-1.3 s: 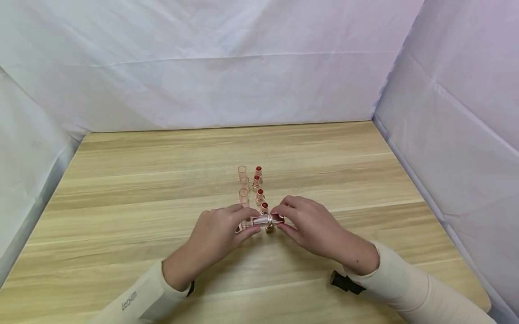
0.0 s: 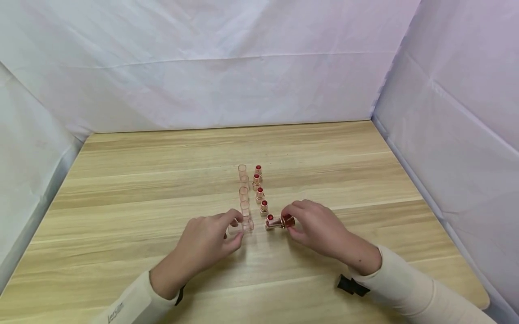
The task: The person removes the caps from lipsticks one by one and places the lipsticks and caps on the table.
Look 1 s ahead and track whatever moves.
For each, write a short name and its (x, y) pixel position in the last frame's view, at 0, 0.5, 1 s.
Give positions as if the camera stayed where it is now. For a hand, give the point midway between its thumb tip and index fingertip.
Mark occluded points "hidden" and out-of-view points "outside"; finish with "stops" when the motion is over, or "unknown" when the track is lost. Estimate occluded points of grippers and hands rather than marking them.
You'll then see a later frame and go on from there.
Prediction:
clear pink lipstick cap: (243, 227) (247, 236) (244, 239)
red lipstick in rose-gold tube: (281, 223) (275, 237) (275, 240)
left hand: (240, 230) (246, 242) (246, 243)
right hand: (285, 225) (280, 241) (278, 246)

